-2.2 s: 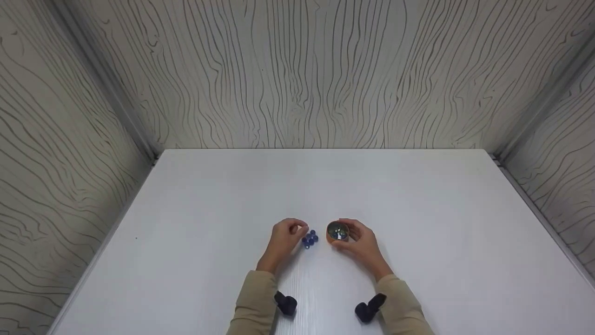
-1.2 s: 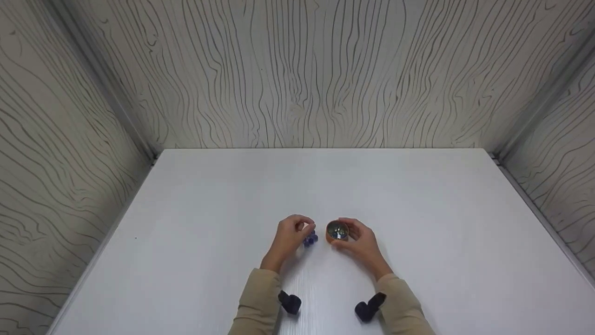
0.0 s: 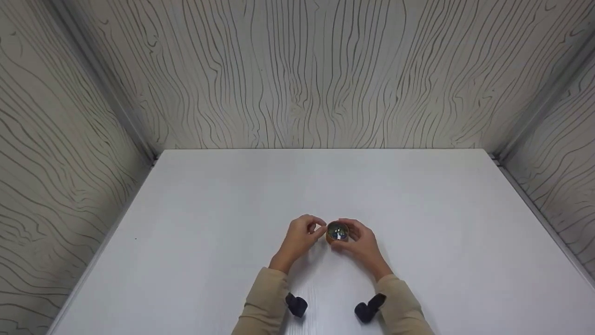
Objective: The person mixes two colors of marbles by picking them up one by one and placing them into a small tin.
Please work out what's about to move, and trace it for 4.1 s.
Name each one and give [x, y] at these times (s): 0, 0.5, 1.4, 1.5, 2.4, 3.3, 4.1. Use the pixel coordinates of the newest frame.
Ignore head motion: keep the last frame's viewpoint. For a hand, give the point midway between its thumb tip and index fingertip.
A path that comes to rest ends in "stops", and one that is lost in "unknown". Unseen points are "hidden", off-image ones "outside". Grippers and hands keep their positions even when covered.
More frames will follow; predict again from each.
left hand: [333, 235] [337, 236] [341, 238] [341, 238] [337, 238] [329, 234] [319, 234]

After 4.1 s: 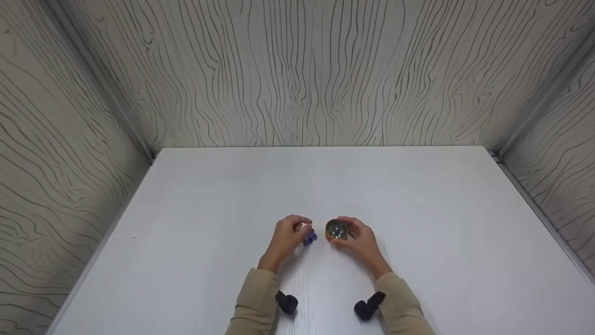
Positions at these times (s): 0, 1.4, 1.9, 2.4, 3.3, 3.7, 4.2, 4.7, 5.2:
left hand: [318, 232] [309, 240] [309, 243] [309, 244] [308, 244] [309, 243] [308, 241] stops

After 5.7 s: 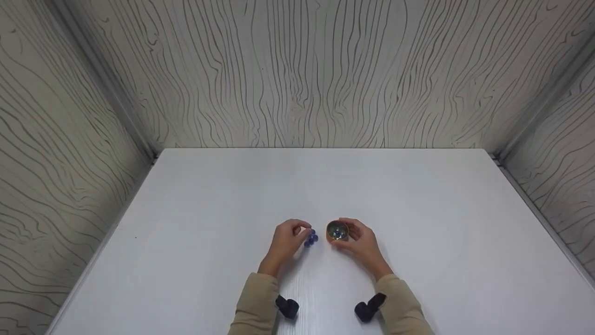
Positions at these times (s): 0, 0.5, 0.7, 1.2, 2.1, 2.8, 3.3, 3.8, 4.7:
clear glass marble: [311, 228] [314, 227] [316, 227] [319, 227] [326, 229] [331, 229] [333, 228] hidden hidden
left hand: [318, 237] [320, 236] [322, 236] [325, 237] [333, 238] stops

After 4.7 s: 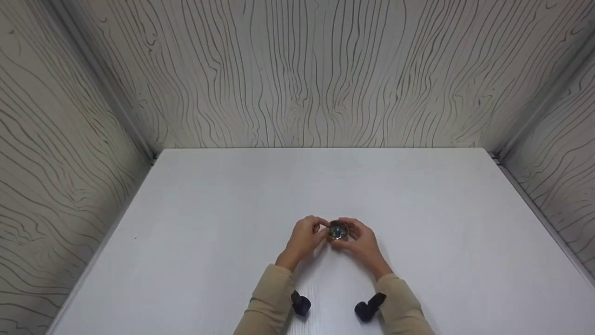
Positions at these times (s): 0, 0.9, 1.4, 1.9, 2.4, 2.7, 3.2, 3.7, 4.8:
left hand: [335, 236] [332, 236] [327, 238] [323, 238] [321, 238] [319, 240] [314, 243] [314, 247] [314, 253]

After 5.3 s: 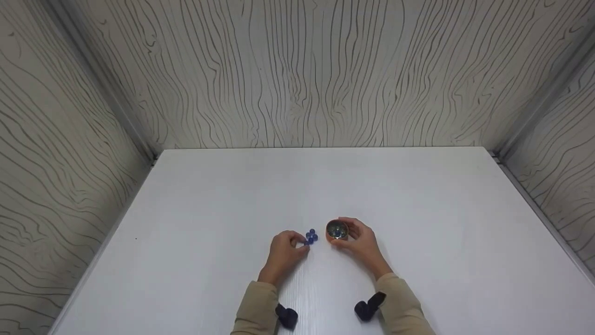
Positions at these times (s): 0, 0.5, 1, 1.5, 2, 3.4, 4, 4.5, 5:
blue glass marble: [306, 245] [306, 245] [306, 245] [305, 243] [307, 238] [316, 230] [321, 228] [323, 226] [326, 226]
left hand: [313, 253] [313, 253] [313, 253] [313, 249] [314, 245] [324, 238] [328, 237] [331, 235] [333, 235]

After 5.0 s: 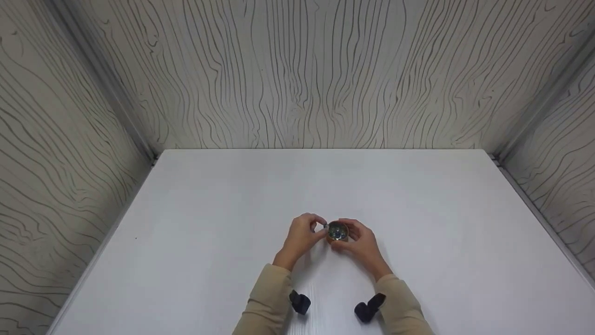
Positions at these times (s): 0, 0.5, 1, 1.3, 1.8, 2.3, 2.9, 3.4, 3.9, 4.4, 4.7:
left hand: [333, 236] [336, 236] [336, 237] [337, 236] [338, 235] [331, 231] [325, 231] [321, 232] stops

